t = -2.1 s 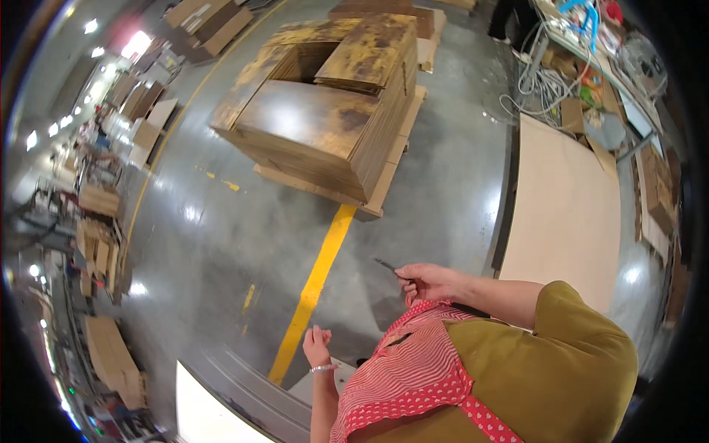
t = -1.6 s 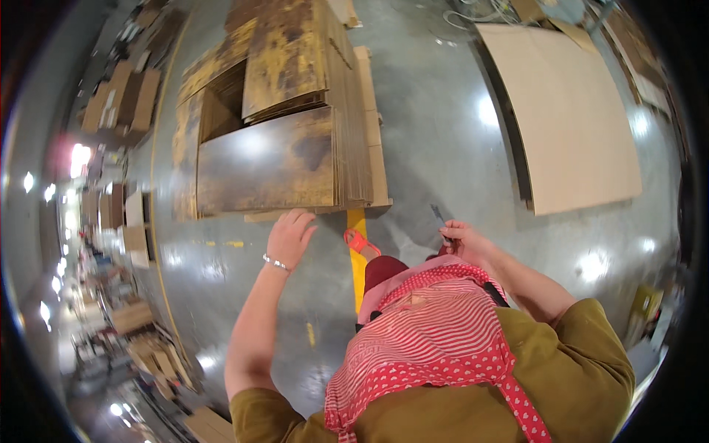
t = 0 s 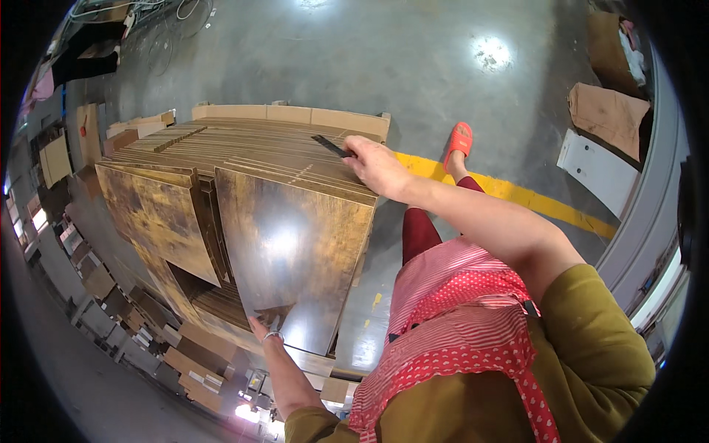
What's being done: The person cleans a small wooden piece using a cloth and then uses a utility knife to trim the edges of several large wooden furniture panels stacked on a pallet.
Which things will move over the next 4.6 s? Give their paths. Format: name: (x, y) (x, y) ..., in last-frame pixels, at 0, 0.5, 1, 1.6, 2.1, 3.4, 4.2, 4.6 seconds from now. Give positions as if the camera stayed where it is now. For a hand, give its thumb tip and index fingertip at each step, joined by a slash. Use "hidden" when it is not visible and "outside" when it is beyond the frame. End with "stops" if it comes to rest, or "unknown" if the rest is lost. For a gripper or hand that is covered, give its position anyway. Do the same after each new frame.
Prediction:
utility knife blade: (331, 146) (354, 129) (326, 152) (386, 123) (372, 171) (329, 120) (178, 151) (178, 148)
left hand: (247, 315)/(254, 313) (263, 328)/(276, 327) (257, 328)/(267, 325) (262, 326)/(255, 327) (368, 212)/(354, 184) (202, 301)/(197, 297) (213, 258)/(218, 255) (214, 258)/(215, 252)
right hand: (347, 160)/(347, 153) (366, 143)/(368, 138) (342, 165)/(344, 156) (389, 139)/(394, 138) (376, 188)/(382, 183) (343, 131)/(336, 132) (180, 186)/(194, 144) (185, 174)/(196, 146)

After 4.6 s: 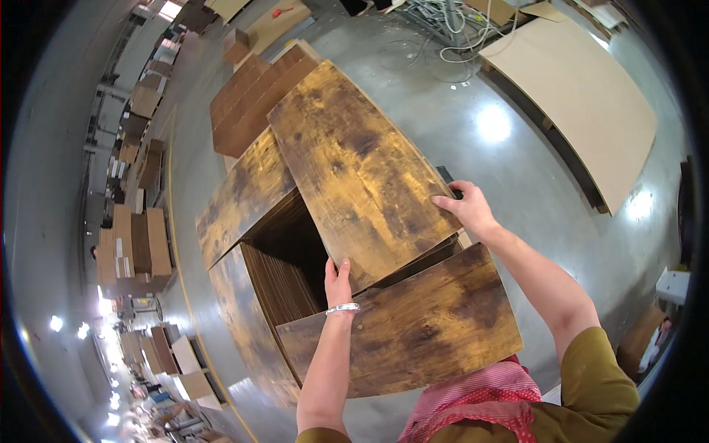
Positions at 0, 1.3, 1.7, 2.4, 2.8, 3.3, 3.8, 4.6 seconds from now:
utility knife blade: (446, 177) (505, 202) (463, 163) (402, 108) hidden hidden hidden (543, 347)
rustic brown wooden panel: (360, 177) (391, 259) (379, 258) (371, 249) (372, 247) (426, 325) (405, 342) (426, 347)
left hand: (345, 259)/(340, 251) (361, 336)/(363, 326) (341, 338)/(345, 331) (325, 342)/(337, 342) (310, 353)/(312, 358) (301, 357)/(299, 347) (302, 341)/(300, 329) (353, 301)/(357, 273)
right hand: (436, 199)/(450, 191) (504, 221)/(500, 210) (463, 179)/(458, 169) (385, 121)/(396, 118) (398, 118)/(402, 116) (554, 293)/(553, 278) (525, 356)/(529, 346) (547, 351)/(540, 342)

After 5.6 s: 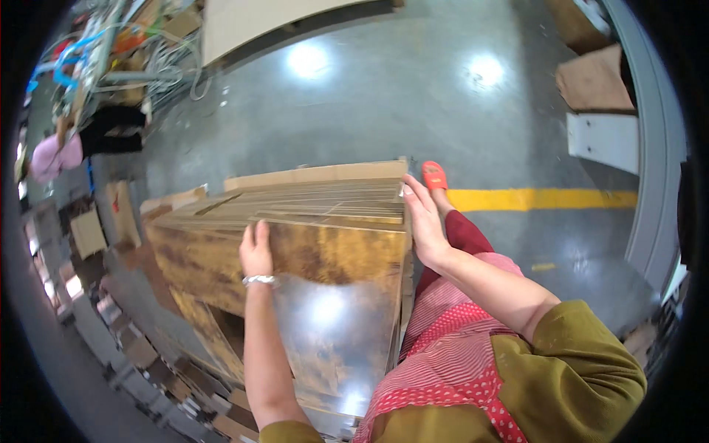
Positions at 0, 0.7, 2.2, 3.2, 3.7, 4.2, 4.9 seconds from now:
utility knife blade: hidden (377, 160) (398, 167) (367, 180) (401, 193) stops
rustic brown wooden panel: (330, 301) (325, 292) (321, 288) stops
left hand: (262, 220)/(252, 222) (250, 231)/(254, 225) (237, 230)/(244, 224) (234, 215)/(254, 212) (390, 252)/(380, 218) (391, 238)/(386, 220) (389, 238)/(384, 223)
right hand: (408, 187)/(403, 178) (386, 183)/(377, 176) (419, 168)/(398, 179) (382, 181)/(372, 192) (406, 210)/(402, 206) (398, 212)/(394, 202) (399, 208)/(396, 202)

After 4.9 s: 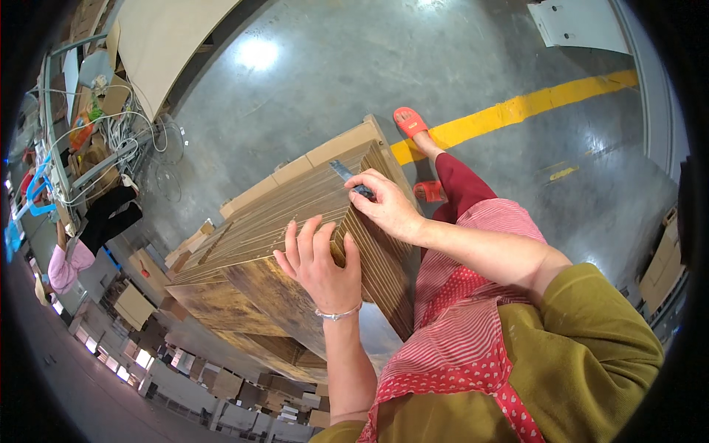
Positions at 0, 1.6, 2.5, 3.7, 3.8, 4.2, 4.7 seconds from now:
utility knife blade: (348, 177) (365, 173) (372, 181) (355, 193) (352, 193) (350, 191) (353, 185)
left hand: (347, 237)/(332, 226) (345, 233)/(337, 219) (340, 234)/(328, 219) (252, 239)/(253, 252) (251, 241)/(253, 252) (251, 239)/(253, 250) (210, 219)/(211, 220)
right hand: (353, 195)/(350, 187) (376, 189)/(370, 181) (384, 188)/(376, 186) (351, 201)/(356, 210) (350, 202)/(356, 209) (349, 202)/(352, 207) (359, 202)/(351, 202)

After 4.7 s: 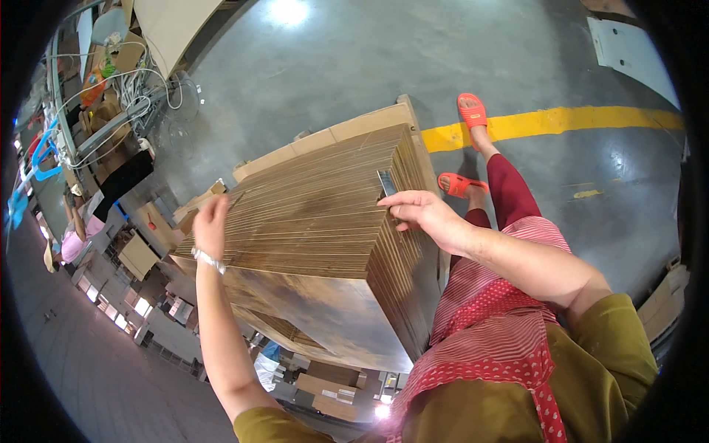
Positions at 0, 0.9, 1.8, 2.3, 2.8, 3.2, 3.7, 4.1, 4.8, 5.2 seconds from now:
utility knife blade: (388, 185) (379, 183) (372, 180) (374, 176) (387, 169) (398, 167) (407, 165) (392, 192) (386, 201) (390, 194)
left hand: (223, 200)/(224, 198) (194, 265)/(229, 248) (213, 232)/(254, 227) (220, 227)/(255, 223) (388, 269)/(363, 248) (389, 250)/(380, 238) (337, 270)/(318, 249) (378, 260)/(361, 242) (373, 246)/(366, 236) (371, 244)/(363, 228)
right hand: (392, 205)/(383, 202) (386, 228)/(372, 206) (382, 219)/(372, 206) (384, 224)/(371, 204) (400, 209)/(386, 193) (407, 199)/(394, 190) (423, 182)/(407, 152) (401, 203)/(400, 204) (394, 212)/(394, 216) (398, 207)/(395, 210)

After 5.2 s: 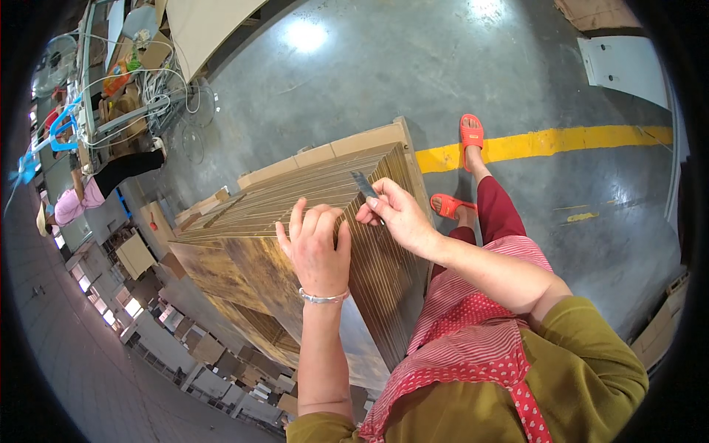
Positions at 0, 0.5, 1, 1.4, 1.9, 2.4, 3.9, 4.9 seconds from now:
utility knife blade: (364, 186) (364, 187) (365, 186) (367, 183) (366, 184) (359, 190) (330, 220) (328, 223)
left hand: (342, 227)/(336, 210) (307, 239)/(276, 219) (327, 243)/(291, 227) (311, 238)/(287, 228) (301, 238)/(282, 239) (301, 237)/(282, 237) (302, 240)/(287, 243) (295, 240)/(289, 241)
right hand: (371, 198)/(369, 201) (370, 194)/(375, 198) (372, 192)/(377, 195) (373, 190)/(377, 195) (374, 193)/(376, 193) (368, 198)/(372, 193) (345, 228)/(349, 223) (342, 234)/(343, 225)

